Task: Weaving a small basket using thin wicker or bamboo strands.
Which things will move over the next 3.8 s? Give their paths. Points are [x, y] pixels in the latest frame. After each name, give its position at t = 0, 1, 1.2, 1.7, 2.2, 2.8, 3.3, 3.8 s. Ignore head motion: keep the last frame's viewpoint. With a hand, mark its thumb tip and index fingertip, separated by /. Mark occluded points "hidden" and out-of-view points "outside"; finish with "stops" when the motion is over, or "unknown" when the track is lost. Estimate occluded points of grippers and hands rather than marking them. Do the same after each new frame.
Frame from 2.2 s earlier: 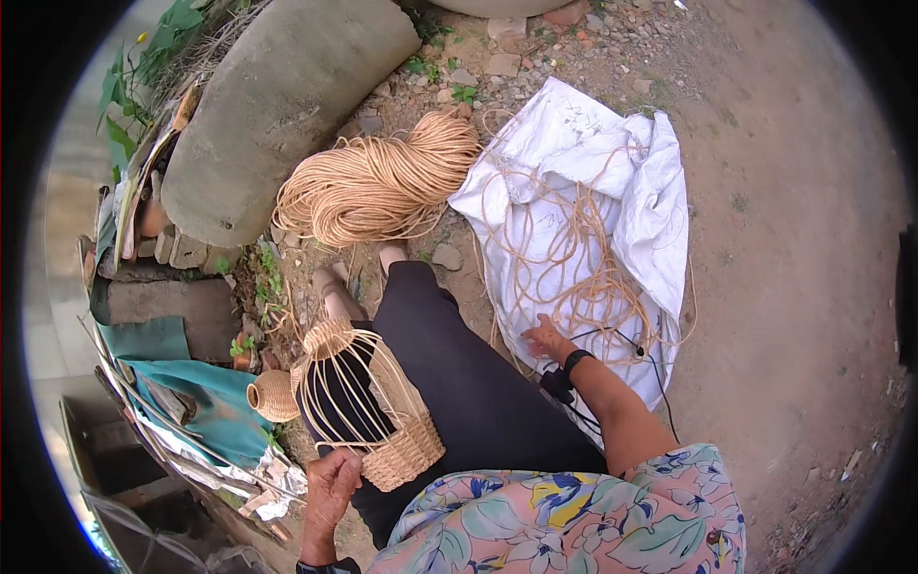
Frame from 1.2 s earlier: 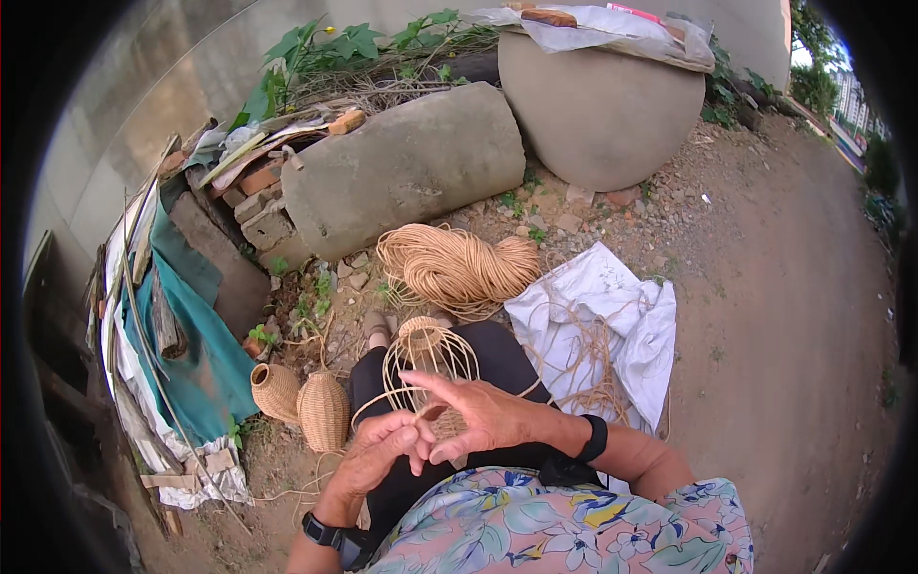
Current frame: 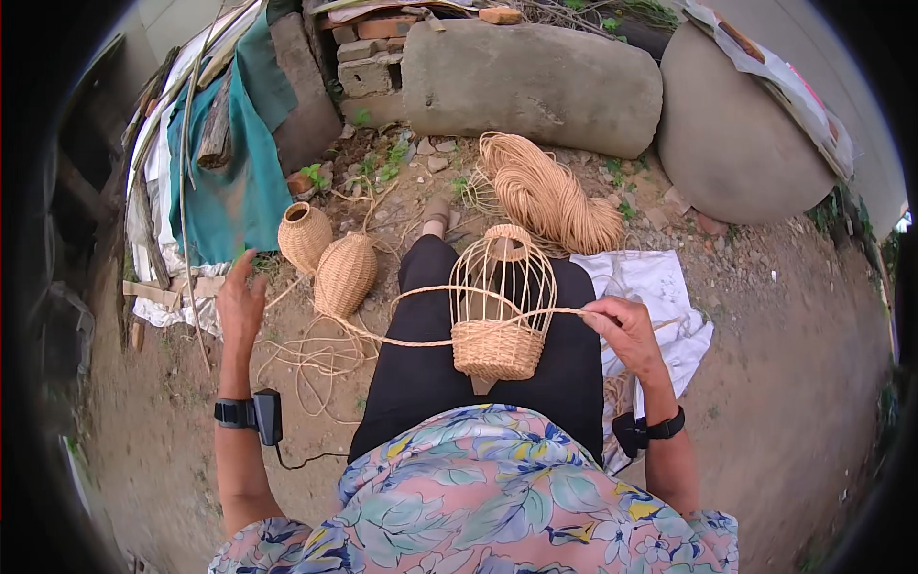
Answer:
half-woven wicker basket with open ribs: [501, 306] [501, 306] [502, 305] [505, 307] [552, 302] [541, 306] [526, 308] [519, 311]
long tan weaving strand: [552, 310] [459, 330] [426, 325] [387, 331] [457, 327] [411, 323] [411, 322] [433, 301]
left hand: [260, 277]/[249, 250] [460, 349]/[459, 351] [449, 337]/[450, 339] [449, 338]/[455, 333] [457, 344]/[462, 349] [485, 328]/[484, 328] [473, 327]/[482, 315] [428, 302]/[443, 306]
right hand: [588, 319]/[585, 316] [546, 288]/[545, 288] [518, 303]/[522, 300] [519, 268]/[528, 237] [592, 276]/[589, 254] [583, 277]/[581, 259] [567, 278]/[565, 272] [562, 276]/[561, 273]

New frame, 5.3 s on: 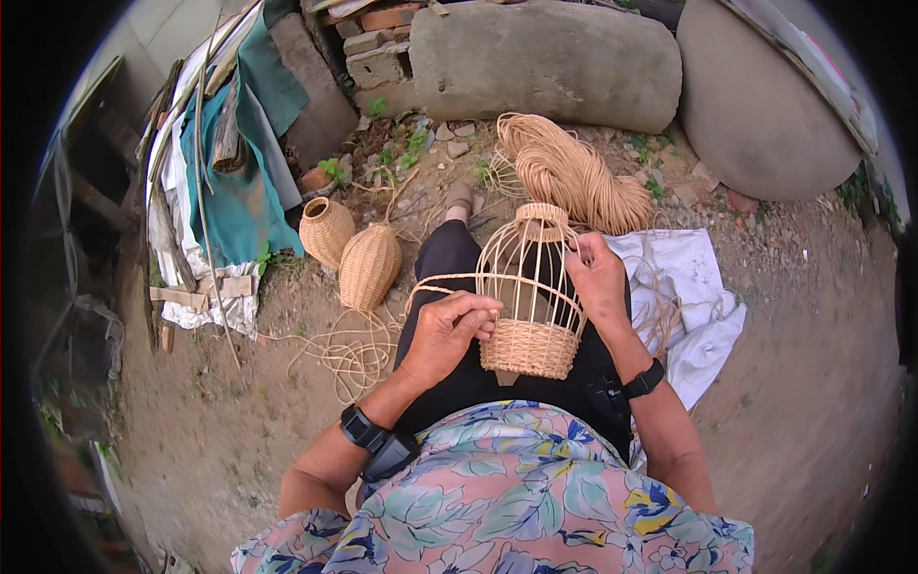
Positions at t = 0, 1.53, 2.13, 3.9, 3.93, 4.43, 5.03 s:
long tan weaving strand: [442, 288] [442, 280] [437, 287] [495, 269] [496, 269] [521, 284] [534, 281]
left hand: [486, 312]/[497, 307] [486, 312]/[486, 308] [479, 318]/[479, 315] [513, 308]/[514, 293] [512, 308]/[512, 295] [507, 301]/[513, 288] [513, 301]/[518, 290]
right hand: [568, 256]/[575, 245] [558, 259]/[564, 248] [551, 261]/[560, 252] [534, 308]/[537, 307] [535, 308]/[538, 308] [540, 299]/[539, 305] [555, 298]/[551, 290]

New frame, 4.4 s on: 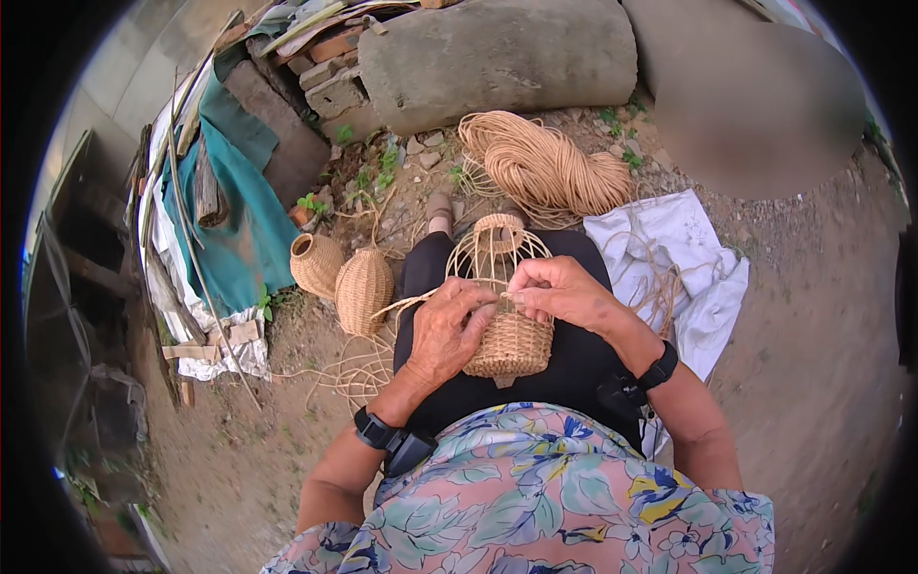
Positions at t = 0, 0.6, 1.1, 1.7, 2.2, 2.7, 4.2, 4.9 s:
long tan weaving strand: [495, 288] [508, 283] [510, 296] [495, 300] [497, 301] [497, 290] [504, 268] [512, 250]
left hand: [484, 308]/[487, 294] [490, 306]/[493, 295] [500, 312]/[500, 304] [493, 317]/[495, 314] [493, 319]/[495, 318] [491, 319]/[494, 317] [488, 325]/[492, 325] [500, 322]/[505, 320]
right hand: [516, 300]/[516, 306] [533, 295]/[528, 288] [530, 309]/[532, 302] [517, 321]/[522, 317] [519, 315]/[519, 319] [520, 305]/[521, 308] [529, 287]/[530, 290] [535, 293]/[541, 282]

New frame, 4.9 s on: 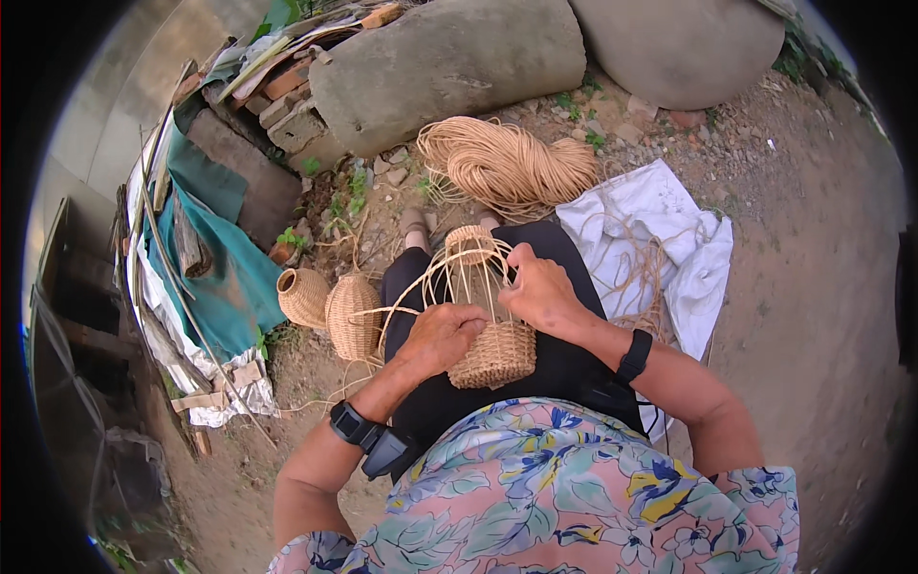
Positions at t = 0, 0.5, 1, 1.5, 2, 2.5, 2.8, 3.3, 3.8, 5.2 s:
half-woven wicker basket with open ribs: [483, 307] [478, 284] [483, 308] [482, 309] [478, 316] [477, 313] stops
long tan weaving strand: [480, 251] [426, 341] [582, 188] [486, 278] [478, 279] [482, 280] [475, 287] [471, 299] [468, 304] [479, 403]
left hand: [479, 324]/[485, 322] [497, 351]/[488, 333] [476, 320]/[466, 336] [471, 310]/[467, 313] [468, 288]/[470, 274] [461, 313]/[460, 279] [446, 316]/[443, 302] [436, 320]/[433, 320] [441, 328]/[439, 323] [452, 384]/[450, 405]
right hand: [510, 290]/[515, 278] [441, 355]/[451, 347] [714, 36]/[659, 28] [495, 310]/[500, 307] [485, 314]/[482, 311] [498, 316]/[487, 315] [515, 301]/[504, 302] [503, 322]/[484, 300] [532, 232]/[524, 216] [482, 267]/[490, 247]

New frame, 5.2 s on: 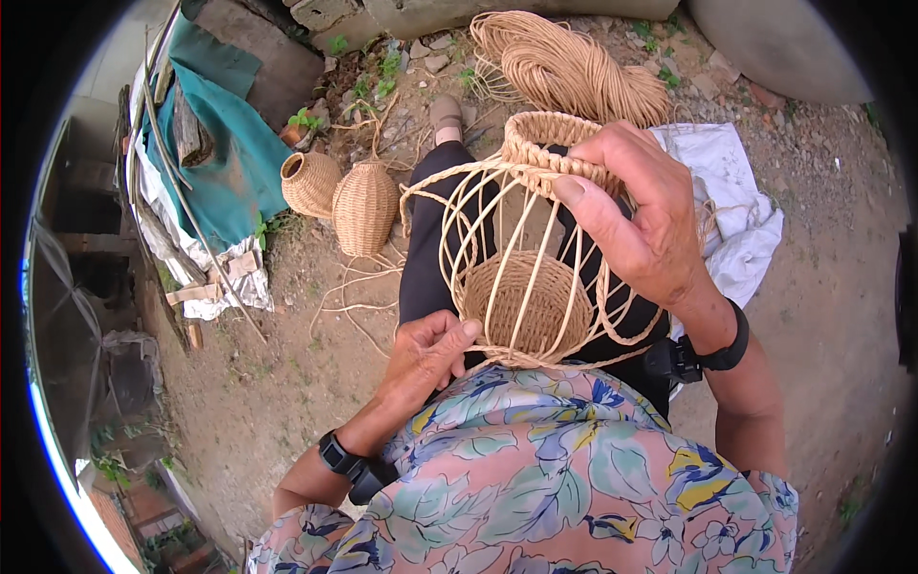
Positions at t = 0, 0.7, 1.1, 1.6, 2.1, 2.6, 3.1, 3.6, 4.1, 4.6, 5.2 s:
half-woven wicker basket with open ribs: [538, 244] [544, 246] [524, 232] [529, 220] [527, 219] [523, 217] [520, 218] [528, 215] [526, 215] [529, 215] [537, 214]
long tan weaving strand: [502, 353] [507, 349] [506, 304] [523, 256] [508, 259] [521, 257] [460, 229] [388, 239] [439, 275] [405, 302] [351, 270]
left hand: [475, 325]/[467, 347] [466, 322]/[472, 336] [474, 291]/[475, 310] [480, 248]/[483, 268] [477, 241]/[478, 254] [502, 260]/[497, 257] [437, 229]/[440, 224] [311, 242]/[294, 224] [426, 293]/[416, 287] [358, 281]/[351, 271] [243, 335]/[242, 340]
right hand: [565, 199]/[579, 173] [569, 191]/[584, 171] [536, 123]/[542, 129] [570, 253]/[575, 246] [540, 271]/[547, 256] [572, 268]/[563, 249] [556, 297]/[535, 262] [565, 291]/[540, 258] stops

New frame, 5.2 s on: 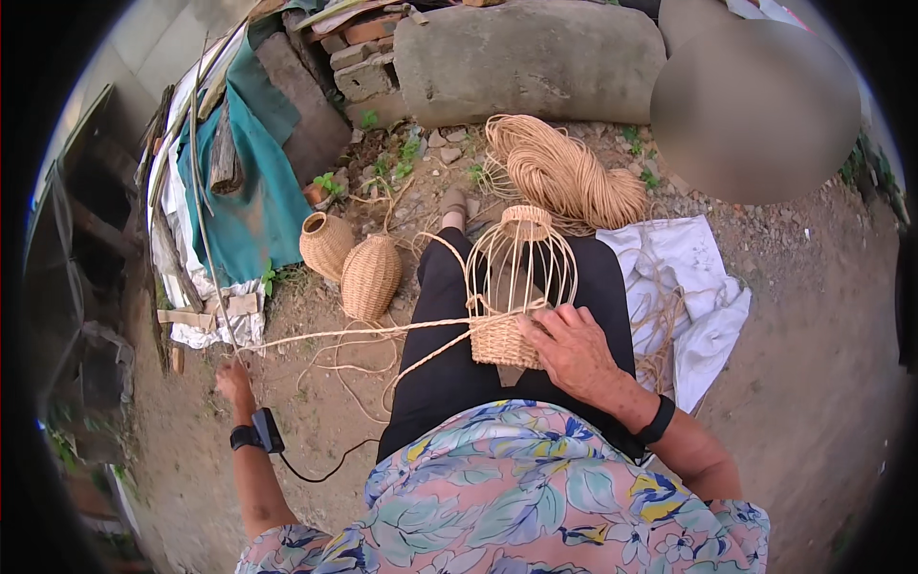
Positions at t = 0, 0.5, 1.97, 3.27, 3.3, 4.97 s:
long tan weaving strand: [344, 333] [454, 264] [454, 264] [454, 264] [454, 264] [447, 282]
left hand: [231, 372]/[228, 377] [436, 321]/[435, 306] [495, 318]/[479, 327] [486, 326]/[475, 338] [489, 331]/[478, 341] [488, 361]/[483, 350]
right hand: [539, 352]/[515, 323] [542, 353]/[519, 324] [569, 313]/[561, 312] [568, 287]/[565, 287] [565, 288]/[564, 289] [559, 321]/[552, 328]

